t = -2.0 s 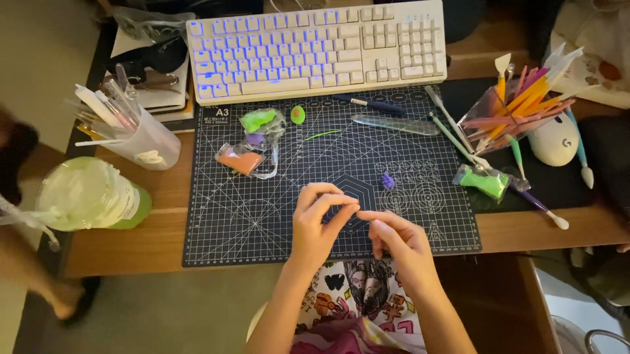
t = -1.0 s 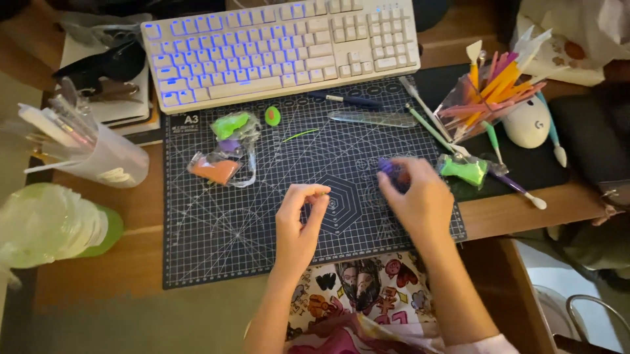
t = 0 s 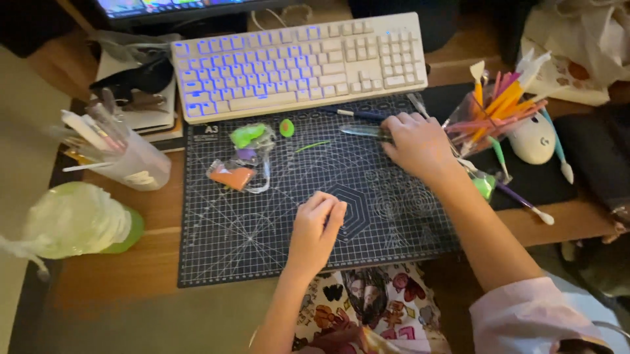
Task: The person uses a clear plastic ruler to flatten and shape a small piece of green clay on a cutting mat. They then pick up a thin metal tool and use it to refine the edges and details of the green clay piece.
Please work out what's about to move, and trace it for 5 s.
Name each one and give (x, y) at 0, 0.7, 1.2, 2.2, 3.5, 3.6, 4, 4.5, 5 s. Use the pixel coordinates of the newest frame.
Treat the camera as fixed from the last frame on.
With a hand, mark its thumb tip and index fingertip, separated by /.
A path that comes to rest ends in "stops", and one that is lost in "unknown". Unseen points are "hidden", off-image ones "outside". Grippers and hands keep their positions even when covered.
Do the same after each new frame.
clear plastic ruler: (379, 133) (372, 184) (372, 215) (354, 224) (362, 226) (363, 226) (346, 226) (405, 216) (446, 219)
left hand: (345, 203)/(342, 224) (360, 221)/(357, 219) (345, 233)/(329, 199) (340, 241)/(341, 236) (317, 237)/(321, 234) (317, 237)/(320, 233) (317, 236)/(320, 233) (323, 232)/(328, 226) (364, 218)/(367, 212)
right hand: (385, 147)/(388, 130) (374, 205)/(372, 182) (387, 227)/(379, 211) (374, 221)/(360, 217) (380, 220)/(365, 216) (382, 220)/(366, 216) (364, 214)/(345, 214) (419, 216)/(408, 205) (451, 230)/(446, 209)

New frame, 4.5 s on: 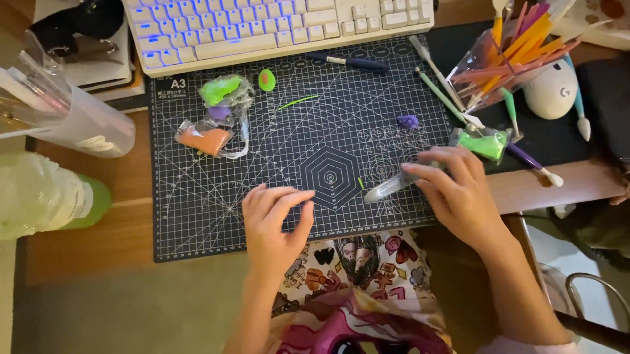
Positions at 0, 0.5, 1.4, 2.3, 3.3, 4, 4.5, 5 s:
clear plastic ruler: (402, 181) (445, 184) (350, 172) (345, 183) (339, 157) (336, 171) (337, 173) (337, 168)
small green clay piece: (361, 183) hidden hidden (339, 183) hidden hidden hidden hidden
left hand: (310, 201)/(315, 194) (356, 183)/(359, 177) (299, 185)/(291, 158) (300, 187)/(295, 166) (282, 189)/(289, 161) stops
right hand: (417, 180)/(406, 168) (452, 195)/(448, 172) (365, 182)/(358, 167) (361, 192)/(355, 179) (354, 166)/(346, 154) (350, 182)/(342, 168) stops

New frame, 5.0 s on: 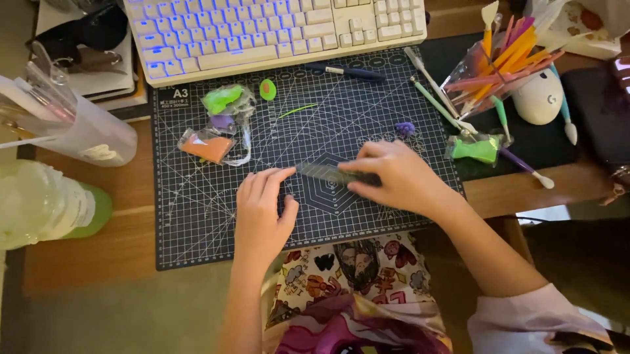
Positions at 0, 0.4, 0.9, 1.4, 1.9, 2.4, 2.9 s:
clear plastic ruler: (339, 174) (351, 149) (341, 175) (346, 153) (336, 178) (333, 179) (362, 136)
small green clay piece: hidden (351, 173) (351, 173) (351, 173) (345, 177) (339, 181) (350, 177)
right hand: (351, 188)/(345, 173) (363, 164)/(357, 147) (352, 187)/(346, 174) (360, 171)/(354, 152) (346, 188)/(339, 177) (346, 190)/(339, 175) (374, 155)/(369, 135)

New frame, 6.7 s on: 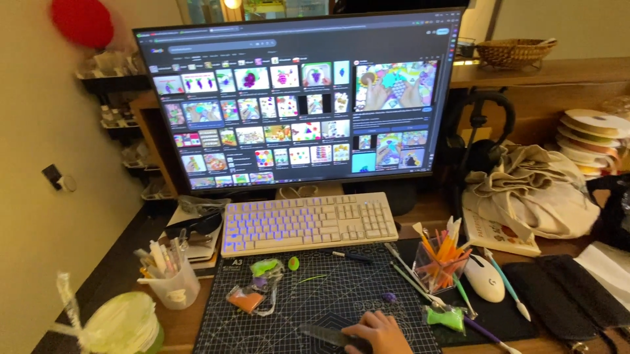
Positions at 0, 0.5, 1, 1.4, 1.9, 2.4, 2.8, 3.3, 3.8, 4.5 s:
clear plastic ruler: (334, 337) (338, 335) (342, 326) (341, 320) (350, 301) stops
right hand: (344, 342)/(342, 331) (350, 343)/(346, 330) (353, 335)/(348, 320) (353, 330)/(348, 314) (360, 313)/(360, 297) (368, 312)/(368, 296) (440, 325)/(424, 324) unknown

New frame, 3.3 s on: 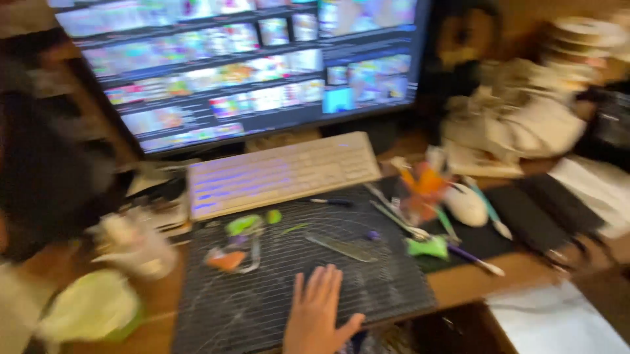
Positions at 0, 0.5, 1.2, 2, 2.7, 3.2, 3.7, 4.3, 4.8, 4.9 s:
clear plastic ruler: (341, 248) (341, 248) (339, 244) (342, 249) (322, 277) (322, 277) (333, 260) (318, 278) (320, 274) (319, 263)
left hand: (361, 313)/(339, 273) (364, 319)/(340, 282) (370, 322)/(341, 276) (307, 283)/(298, 251) (286, 279)/(282, 259) (285, 280)/(284, 263) stops

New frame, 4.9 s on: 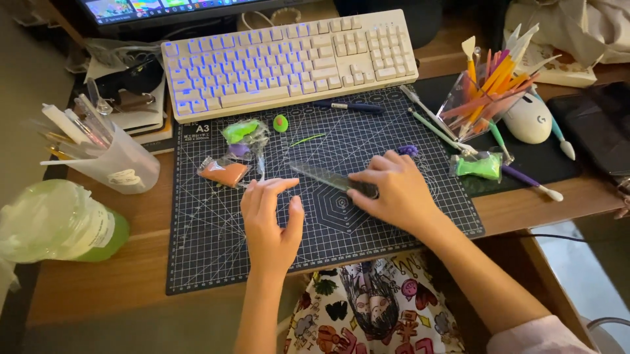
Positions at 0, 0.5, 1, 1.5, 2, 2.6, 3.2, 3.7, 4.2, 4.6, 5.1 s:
clear plastic ruler: (334, 179) (342, 181) (339, 193) (335, 202) (337, 188) (330, 203) (349, 163) (334, 185) (336, 181) (333, 187) (341, 174)
small green clay piece: (350, 203) (352, 206) (346, 199) hidden hidden hidden (353, 189) hidden hidden hidden hidden
right hand: (350, 197)/(352, 185) (361, 202)/(363, 187) (353, 211)/(354, 199) (352, 211)/(353, 199) (352, 203)/(355, 191) (347, 214)/(350, 201) (366, 182)/(369, 171) (353, 201)/(356, 189) (355, 196)/(358, 185) (353, 203)/(355, 191) (358, 192)/(361, 180)

